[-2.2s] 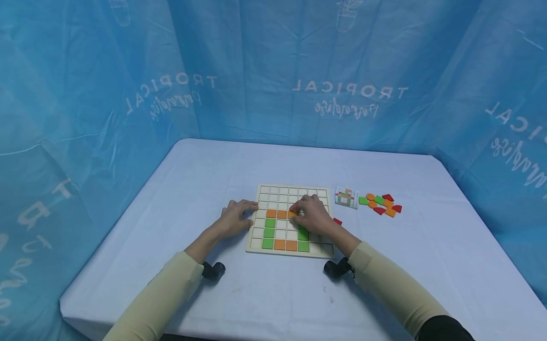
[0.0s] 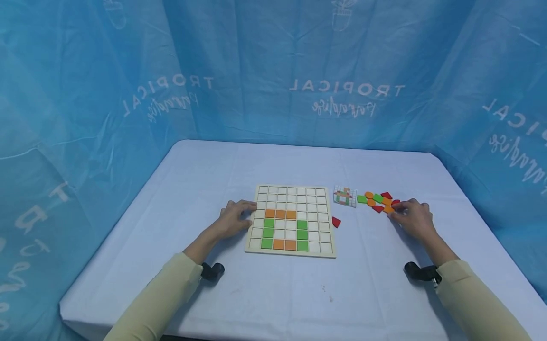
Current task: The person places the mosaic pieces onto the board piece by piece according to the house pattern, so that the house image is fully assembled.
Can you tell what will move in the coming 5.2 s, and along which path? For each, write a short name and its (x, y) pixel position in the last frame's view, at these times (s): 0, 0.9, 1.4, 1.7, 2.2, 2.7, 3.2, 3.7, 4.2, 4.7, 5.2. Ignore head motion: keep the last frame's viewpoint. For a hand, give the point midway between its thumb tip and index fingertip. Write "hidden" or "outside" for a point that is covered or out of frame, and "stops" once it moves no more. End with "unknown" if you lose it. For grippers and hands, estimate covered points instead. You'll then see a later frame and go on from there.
orange square tile: (389, 210) (352, 208) (313, 213) (304, 213) stops
right hand: (385, 211) (348, 209) (310, 212) (299, 213) (297, 214) (298, 213) (328, 204) (367, 205) (376, 209) stops

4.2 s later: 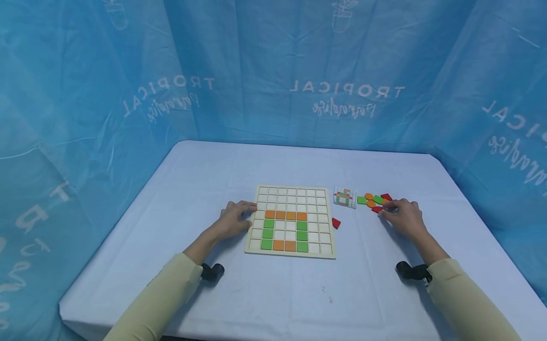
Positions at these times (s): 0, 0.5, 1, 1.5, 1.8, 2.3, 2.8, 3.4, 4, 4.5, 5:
red wedge tile: (376, 209) (376, 209) (377, 210) (355, 206) (320, 208) (269, 211) (258, 212) stops
right hand: (375, 210) (375, 211) (375, 211) (352, 207) (317, 210) (267, 211) (255, 211) (255, 212) (271, 210) (322, 214) (332, 221)

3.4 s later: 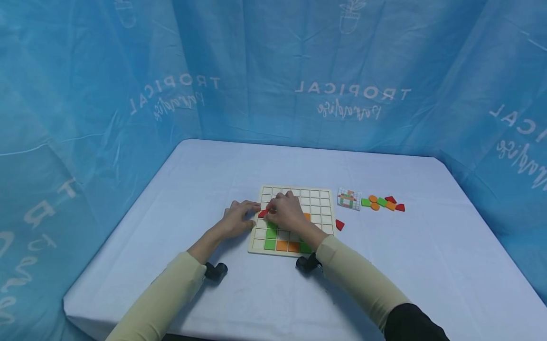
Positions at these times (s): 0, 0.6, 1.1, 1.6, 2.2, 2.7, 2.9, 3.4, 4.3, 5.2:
red wedge tile: (339, 224) (339, 224) (339, 224) (339, 224) (340, 223) (342, 226) (343, 226) (341, 223) (317, 210) (315, 216)
right hand: (261, 212) (277, 210) (328, 215) (337, 222) (333, 221) (341, 229) (339, 226) (333, 223) (310, 211) (307, 217)

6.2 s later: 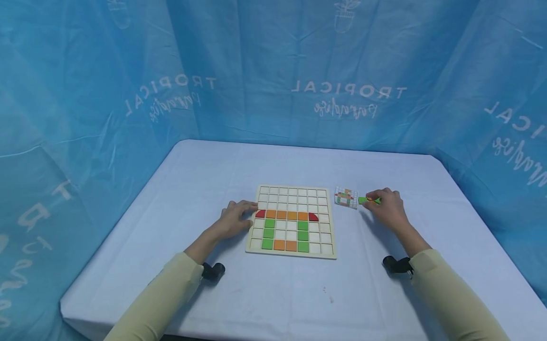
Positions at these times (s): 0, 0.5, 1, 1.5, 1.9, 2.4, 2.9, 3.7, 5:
red wedge tile: (397, 205) (397, 205) (397, 204) (397, 206) (395, 205) (363, 199) (308, 205) (272, 203) (271, 205)
right hand: (359, 200) (389, 203) (391, 206) (391, 207) (390, 206) (359, 200) (304, 206) (268, 204) (267, 205)

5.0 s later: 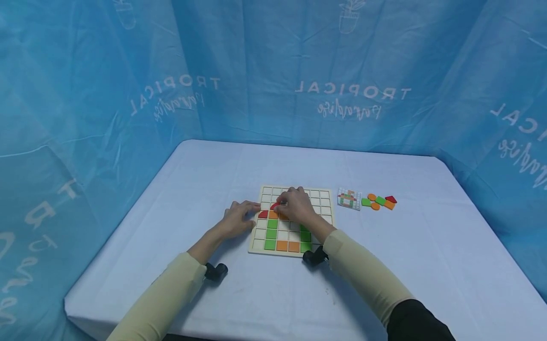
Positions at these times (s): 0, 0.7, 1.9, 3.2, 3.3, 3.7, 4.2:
green square tile: (380, 201) (380, 201) (380, 201) (386, 208) (388, 211) (388, 215) (377, 206)
right hand: (270, 205) (308, 198) (382, 204) (382, 209) (383, 211) (383, 216) (370, 207)

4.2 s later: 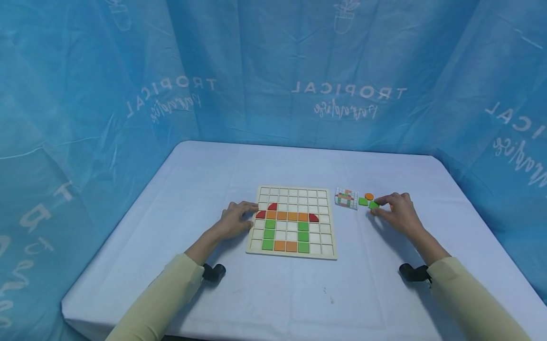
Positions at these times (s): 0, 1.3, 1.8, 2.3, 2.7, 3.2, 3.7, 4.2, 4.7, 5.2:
green square tile: (373, 206) (283, 203) stops
green square tile: (362, 202) (362, 202) (362, 202) (362, 202) (362, 202) (363, 201) (364, 199) (362, 203) (362, 203) (340, 204)
right hand: (367, 206) (276, 202) (275, 205) (275, 206) (281, 199) (330, 192) (353, 198) (356, 203) (357, 203) (334, 205)

